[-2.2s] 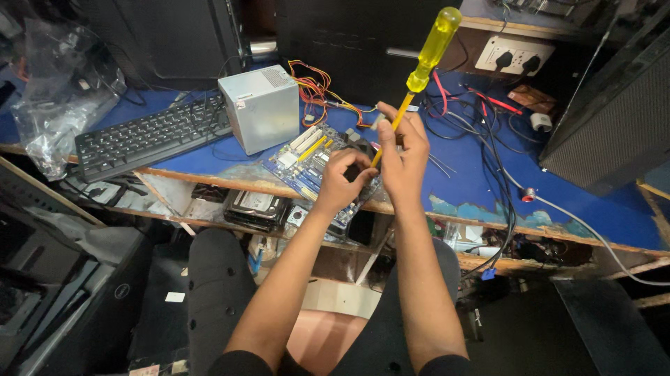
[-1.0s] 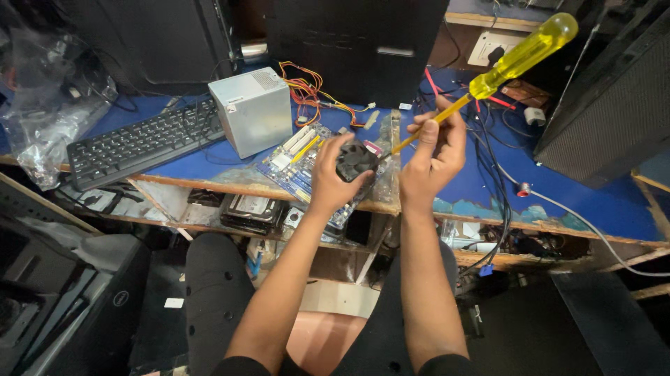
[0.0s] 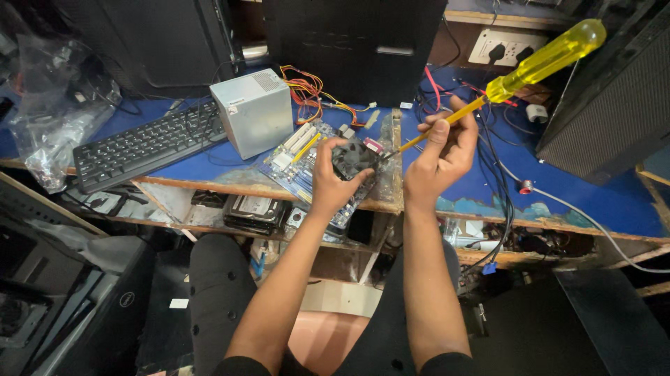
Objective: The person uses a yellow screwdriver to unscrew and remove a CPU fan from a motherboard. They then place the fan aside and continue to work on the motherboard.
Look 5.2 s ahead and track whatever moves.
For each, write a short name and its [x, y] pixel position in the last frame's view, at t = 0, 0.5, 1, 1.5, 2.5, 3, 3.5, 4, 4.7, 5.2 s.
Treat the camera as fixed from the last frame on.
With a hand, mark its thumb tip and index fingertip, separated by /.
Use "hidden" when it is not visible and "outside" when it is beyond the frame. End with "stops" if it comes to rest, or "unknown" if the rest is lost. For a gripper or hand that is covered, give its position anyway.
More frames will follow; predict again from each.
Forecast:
yellow screwdriver: [491, 94] [492, 92] [482, 90] [486, 91] [434, 79] [442, 89] [460, 81] [405, 90] [396, 83] [402, 72]
motherboard with black CPU fan: [322, 167] [322, 169] [335, 168] [350, 172] [353, 176] [355, 176] [365, 197] [363, 186] [360, 186] [357, 187]
left hand: [371, 171]/[343, 144] [370, 172]/[346, 144] [371, 178]/[359, 134] [368, 196]/[373, 150] [326, 184]/[350, 164] [373, 177]/[339, 134] [355, 181]/[364, 153] [359, 168]/[361, 145] [342, 146]/[351, 149] [338, 143]/[350, 148]
right hand: [442, 119]/[454, 100] [444, 118]/[457, 98] [439, 115]/[450, 98] [440, 116]/[453, 98] [403, 119]/[413, 97] [415, 119]/[424, 98] [418, 116]/[432, 97] [375, 127]/[386, 105] [372, 121]/[379, 98] [373, 119]/[379, 107]

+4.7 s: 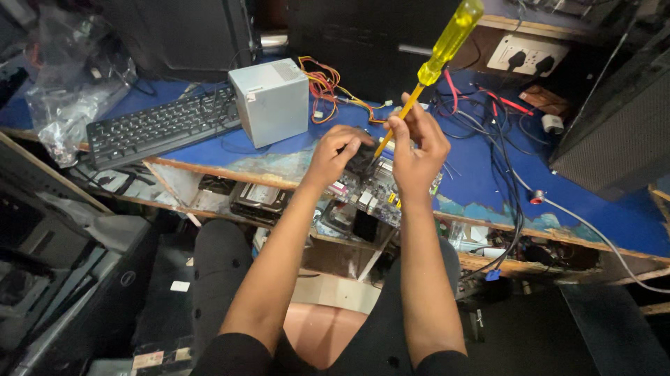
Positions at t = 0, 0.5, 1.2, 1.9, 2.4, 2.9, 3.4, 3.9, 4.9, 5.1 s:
yellow screwdriver: [424, 80] [430, 70] [410, 79] [407, 67] [405, 67] [409, 70] [414, 71] [409, 72] [411, 65] [415, 65]
left hand: [361, 140]/[368, 144] [357, 137]/[367, 144] [365, 148]/[367, 144] [370, 151]/[374, 147] [372, 155]/[372, 151] stops
right hand: [395, 117]/[405, 94] [396, 115]/[402, 104] [375, 121]/[392, 119] [377, 118]/[390, 117] [376, 124]/[383, 108] [378, 126]/[382, 109] [384, 126]/[387, 109] [381, 123]/[384, 106] [387, 121]/[392, 103] [395, 120]/[392, 103]

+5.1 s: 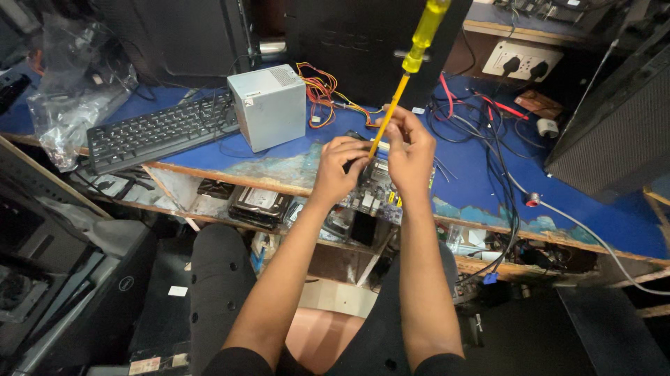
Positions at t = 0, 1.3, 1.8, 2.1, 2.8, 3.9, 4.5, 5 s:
yellow screwdriver: [408, 71] [404, 74] [409, 77] [410, 74] [409, 76] [391, 74] [397, 77] [396, 78]
right hand: [389, 124]/[387, 108] [376, 126]/[383, 113] [378, 126]/[380, 108] [377, 127]/[385, 111] [381, 127]/[379, 108] [365, 135]/[374, 113] [375, 129]/[380, 114] [373, 129]/[375, 111]

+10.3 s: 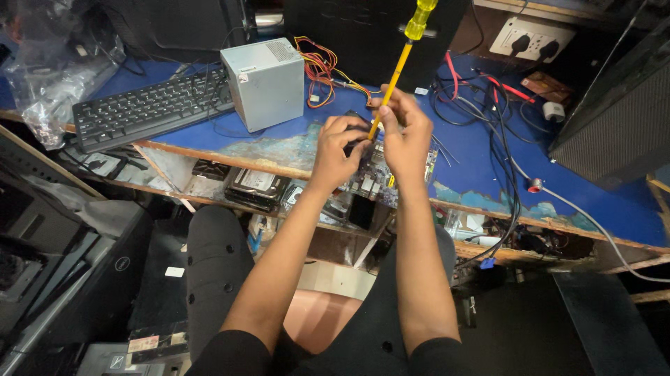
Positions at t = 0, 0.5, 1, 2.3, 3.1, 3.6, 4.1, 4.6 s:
yellow screwdriver: [409, 44] [407, 45] [404, 46] [427, 53] [412, 47] [417, 49] [418, 49] [404, 48]

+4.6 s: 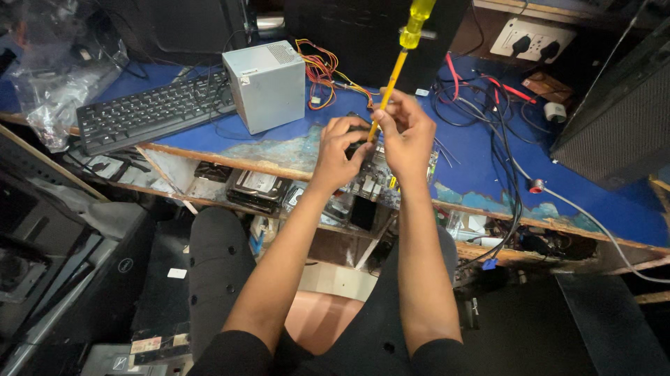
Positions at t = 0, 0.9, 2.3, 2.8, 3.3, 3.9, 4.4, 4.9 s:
yellow screwdriver: [405, 50] [398, 51] [509, 56] [513, 59] [487, 65] [465, 55] [452, 55] [427, 49]
motherboard with black CPU fan: [377, 165] [377, 167] [377, 165] [378, 161] [373, 175] [360, 177] [354, 178] [352, 175]
left hand: [371, 148]/[369, 139] [371, 147]/[367, 138] [370, 147]/[354, 126] [374, 146]/[344, 111] [365, 154]/[358, 116] [342, 140]/[370, 120] [377, 133]/[382, 128] [376, 139]/[379, 133]
right hand: [378, 112]/[383, 91] [377, 112]/[381, 94] [438, 98]/[444, 82] [441, 98]/[452, 82] [433, 100]/[439, 83] [410, 106]/[421, 85] [399, 106]/[410, 87] [380, 107]/[393, 93]

